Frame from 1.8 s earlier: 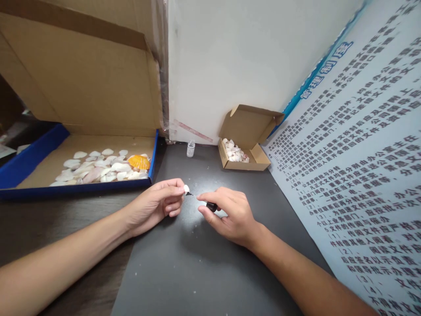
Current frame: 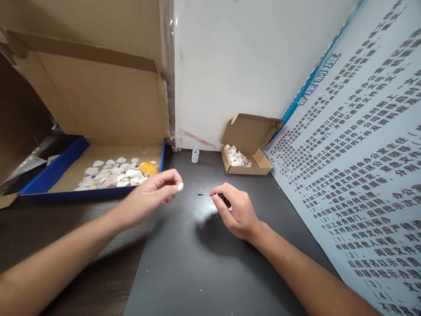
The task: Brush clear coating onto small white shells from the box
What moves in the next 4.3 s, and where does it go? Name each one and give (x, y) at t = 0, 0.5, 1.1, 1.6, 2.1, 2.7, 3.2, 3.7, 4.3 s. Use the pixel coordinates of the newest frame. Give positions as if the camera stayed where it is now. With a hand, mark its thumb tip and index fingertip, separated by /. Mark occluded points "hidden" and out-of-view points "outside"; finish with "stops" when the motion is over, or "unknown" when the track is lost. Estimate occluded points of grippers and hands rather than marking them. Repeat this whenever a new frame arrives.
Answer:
black-capped coating brush: (217, 197) (214, 199) (251, 170) (277, 161) (276, 162) (227, 181) (215, 196) (213, 195) (211, 199)
small white shell: hidden hidden hidden hidden hidden (197, 186) (195, 197) (193, 200) (194, 201)
right hand: (214, 197)/(210, 200) (214, 198)/(209, 202) (248, 170)/(242, 173) (274, 157)/(268, 159) (273, 158)/(267, 160) (226, 183)/(224, 179) (215, 196)/(212, 197) (212, 196)/(210, 199) (212, 199)/(209, 203)

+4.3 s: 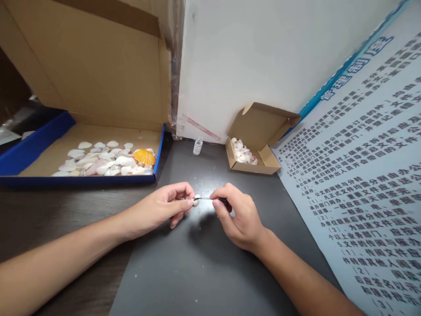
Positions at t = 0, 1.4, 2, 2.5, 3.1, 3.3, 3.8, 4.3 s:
small white shell: (196, 200) (197, 202) (196, 202) (195, 200) (192, 193) stops
left hand: (200, 201)/(191, 205) (199, 207)/(189, 209) (197, 206)/(189, 207) (198, 204)/(187, 205) (197, 197)/(186, 200) (196, 195)/(185, 196) stops
right hand: (217, 201)/(213, 204) (221, 192)/(223, 201) (221, 198)/(219, 200) (218, 200)/(217, 201) (211, 207)/(208, 203) (210, 205)/(206, 200) (210, 205)/(209, 204) (207, 206)/(208, 204)

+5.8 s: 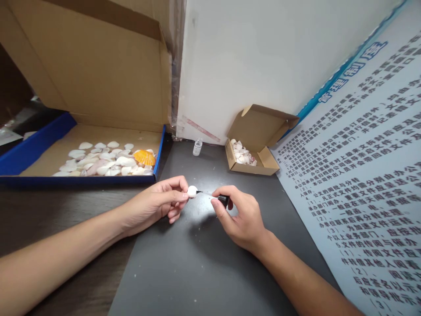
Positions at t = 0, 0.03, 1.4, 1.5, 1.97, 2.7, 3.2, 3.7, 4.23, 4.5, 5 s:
left hand: (191, 196)/(184, 197) (191, 195)/(184, 197) (194, 195)/(190, 199) (195, 195)/(190, 199) (194, 196)/(189, 200) (194, 197)/(189, 200) (194, 197)/(189, 202) stops

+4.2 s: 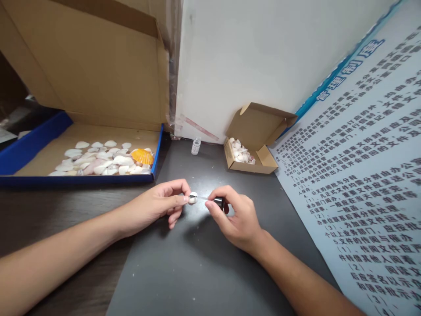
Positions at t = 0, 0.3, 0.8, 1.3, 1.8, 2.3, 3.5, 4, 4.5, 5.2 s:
left hand: (194, 198)/(187, 202) (194, 197)/(187, 203) (195, 197)/(187, 203) (197, 198)/(188, 206) (194, 194)/(189, 200) (193, 193)/(187, 198) stops

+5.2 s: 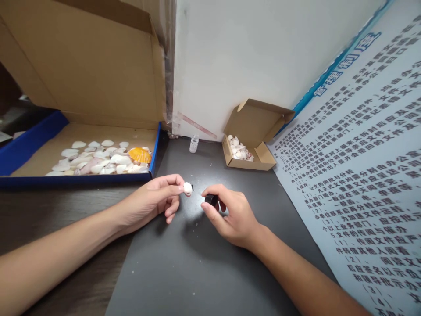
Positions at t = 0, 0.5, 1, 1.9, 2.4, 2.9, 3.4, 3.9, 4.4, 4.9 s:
right hand: (203, 204)/(202, 200) (205, 206)/(202, 201) (211, 199)/(209, 196) (208, 202)/(208, 199) (206, 198)/(208, 199) (208, 198)/(210, 198) (211, 199)/(211, 199) (210, 203)/(208, 200) stops

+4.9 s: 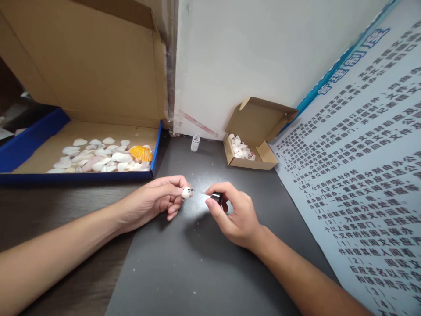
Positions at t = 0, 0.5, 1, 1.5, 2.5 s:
right hand: (210, 201)/(207, 198) (210, 200)/(208, 197) (211, 199)/(216, 189) (212, 194)/(218, 188) (213, 199)/(217, 192)

